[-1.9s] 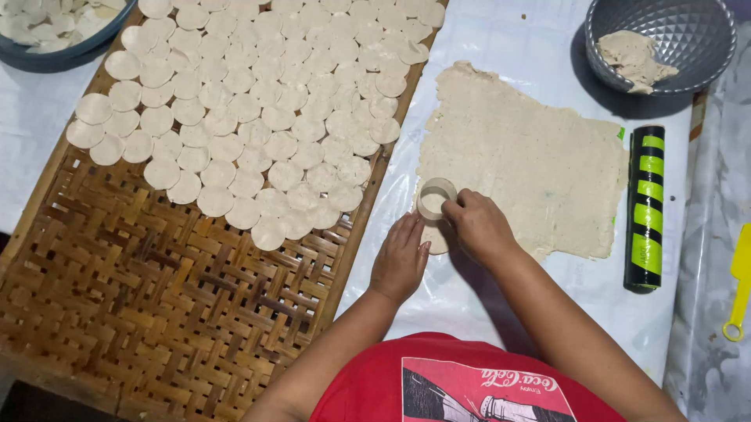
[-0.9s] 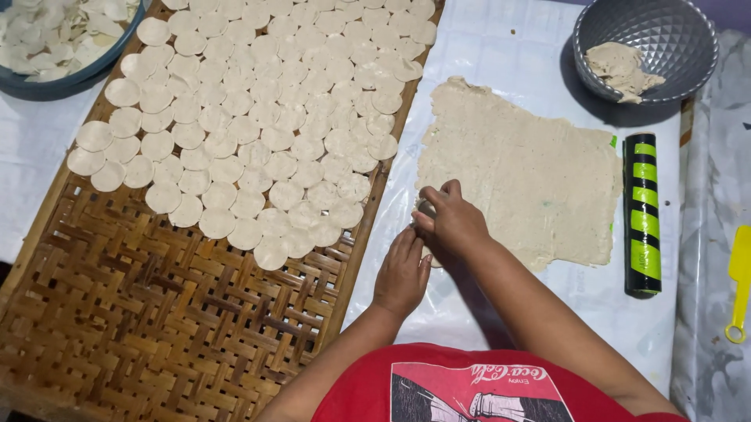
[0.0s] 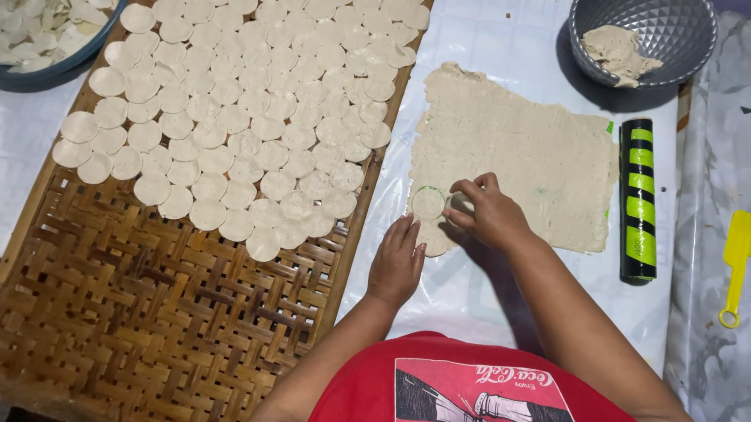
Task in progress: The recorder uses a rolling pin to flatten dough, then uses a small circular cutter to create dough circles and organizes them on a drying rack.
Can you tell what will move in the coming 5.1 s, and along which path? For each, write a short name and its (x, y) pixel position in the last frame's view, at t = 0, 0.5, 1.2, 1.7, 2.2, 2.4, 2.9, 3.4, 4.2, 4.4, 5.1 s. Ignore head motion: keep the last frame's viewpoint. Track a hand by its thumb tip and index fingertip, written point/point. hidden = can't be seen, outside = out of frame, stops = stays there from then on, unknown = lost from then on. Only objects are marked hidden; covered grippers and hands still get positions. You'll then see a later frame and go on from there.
small clear circular cutter: (461, 205) (458, 202) (500, 212) (499, 213) (548, 212) (544, 220) (539, 221) (589, 221) (580, 225) (614, 199) (599, 192)
right hand: (445, 214)/(454, 194) (445, 206)/(456, 190) (485, 216)/(496, 198) (482, 215)/(494, 201) (534, 209)/(549, 189) (528, 221)/(542, 202) (523, 219)/(536, 205) (579, 215)/(594, 197) (570, 217)/(584, 205) (603, 189)/(615, 182) (588, 180)/(606, 173)

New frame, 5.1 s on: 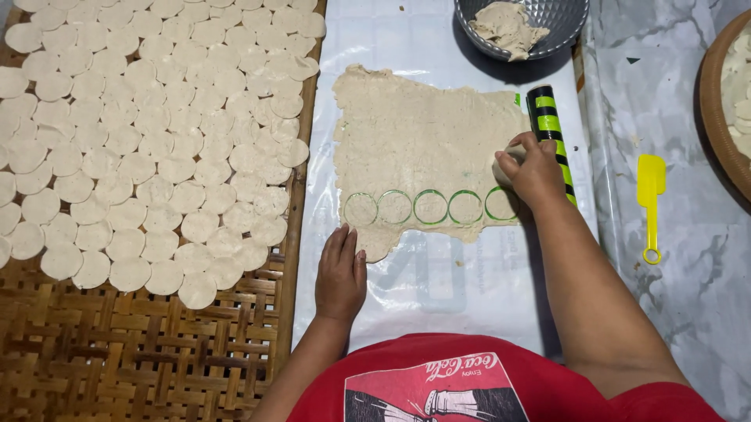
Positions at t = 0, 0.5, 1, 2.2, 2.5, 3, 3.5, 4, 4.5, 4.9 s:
small clear circular cutter: (509, 165) (506, 165) (479, 169) (446, 168) (437, 172) (434, 173) (431, 167) (399, 172) (396, 173) (380, 168)
right hand: (496, 156)/(511, 146) (496, 158)/(511, 147) (465, 164)/(479, 147) (432, 165)/(445, 145) (423, 171)/(434, 153) (420, 174)/(430, 156) (413, 170)/(427, 152) (383, 178)/(393, 160) (382, 176)/(394, 159) (367, 173)/(378, 151)

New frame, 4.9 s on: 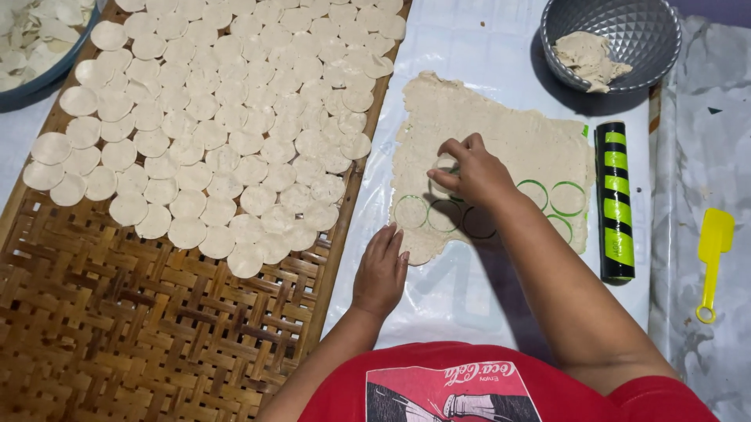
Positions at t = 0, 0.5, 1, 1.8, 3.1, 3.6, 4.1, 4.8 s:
small clear circular cutter: (445, 173) (423, 181) (423, 182) (416, 141) (448, 143) (476, 137) (489, 151) (512, 140)
right hand: (431, 176)/(445, 156) (408, 187)/(417, 167) (408, 184)/(418, 165) (401, 144)/(414, 127) (436, 141)/(450, 127) (462, 129)/(476, 114) (475, 151)/(486, 137) (500, 131)/(512, 120)

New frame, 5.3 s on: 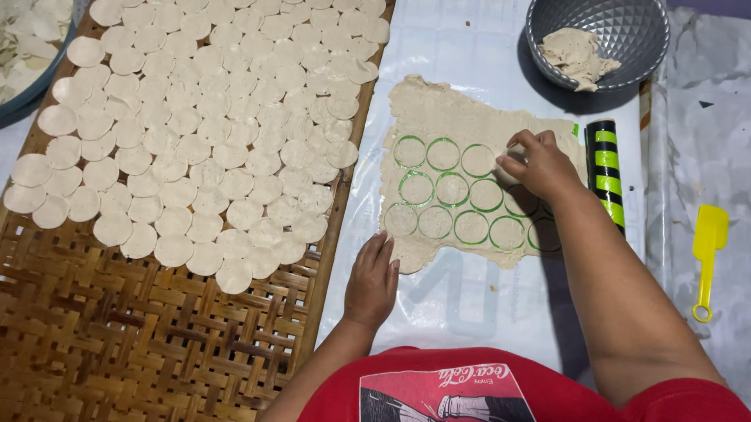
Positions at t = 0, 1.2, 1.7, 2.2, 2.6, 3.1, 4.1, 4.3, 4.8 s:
small clear circular cutter: (512, 164) (551, 163) (554, 158) (580, 135) (563, 128) (552, 132) (519, 128) stops
right hand: (498, 164)/(510, 148) (536, 157)/(552, 145) (546, 147)/(565, 144) (593, 112)/(603, 112) (564, 112)/(575, 109) (544, 119)/(555, 111) (511, 115)/(525, 107) (504, 117)/(518, 112) (506, 112)/(521, 107)

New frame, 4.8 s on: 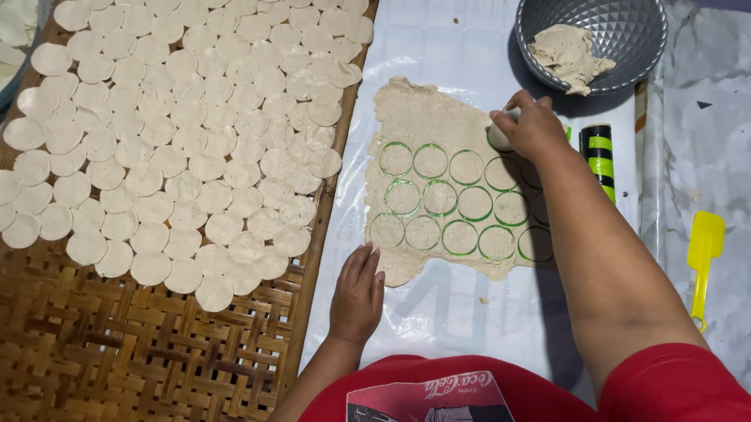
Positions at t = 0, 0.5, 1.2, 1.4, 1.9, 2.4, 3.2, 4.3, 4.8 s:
small clear circular cutter: (503, 131) (475, 129) (470, 130) (458, 122) (439, 124) (435, 127) (401, 121) (474, 54) (474, 54)
black and green striped rolling pin: (600, 170) (600, 170) (600, 170) (600, 170) (600, 170) (600, 170) (600, 170) (600, 170) (615, 210)
left hand: (381, 274)/(377, 251) (381, 275)/(376, 252) (381, 276)/(376, 252) (380, 275)/(376, 253) (382, 276)/(376, 253) (381, 276)/(376, 253) (382, 275)/(376, 252) (379, 270)/(375, 248) (396, 282)/(369, 245)
right hand: (494, 114)/(510, 109) (466, 112)/(478, 105) (454, 117)/(472, 109) (443, 114)/(459, 101) (422, 123)/(433, 107) (418, 119)/(433, 104) (387, 115)/(402, 102) (541, 161)/(560, 142) (597, 254)/(642, 225)

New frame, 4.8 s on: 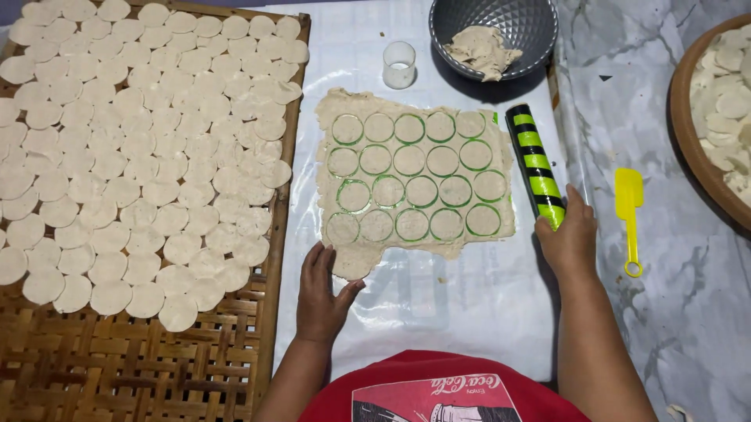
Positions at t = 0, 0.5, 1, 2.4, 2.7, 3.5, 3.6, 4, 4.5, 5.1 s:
black and green striped rolling pin: (537, 173) (551, 169) (519, 173) (568, 130) stops
wide torn dough scrap: (356, 261) (356, 258) (302, 255) (414, 270) stops
thin torn dough strip: hidden hidden hidden (508, 147) (508, 137) (506, 124) (502, 128) (519, 137) (522, 163) (517, 188)
left hand: (359, 277)/(329, 246) (349, 266)/(343, 259) (279, 259)/(284, 256) (413, 271)/(410, 252) stops
right hand: (542, 220)/(573, 187) (553, 211)/(577, 184) (520, 225)/(522, 204) (502, 157)/(517, 145) (505, 142)/(520, 135) (509, 123)/(513, 110) (498, 134)/(502, 119) (524, 136)/(534, 129) (527, 165)/(531, 152) (524, 188)/(515, 173)

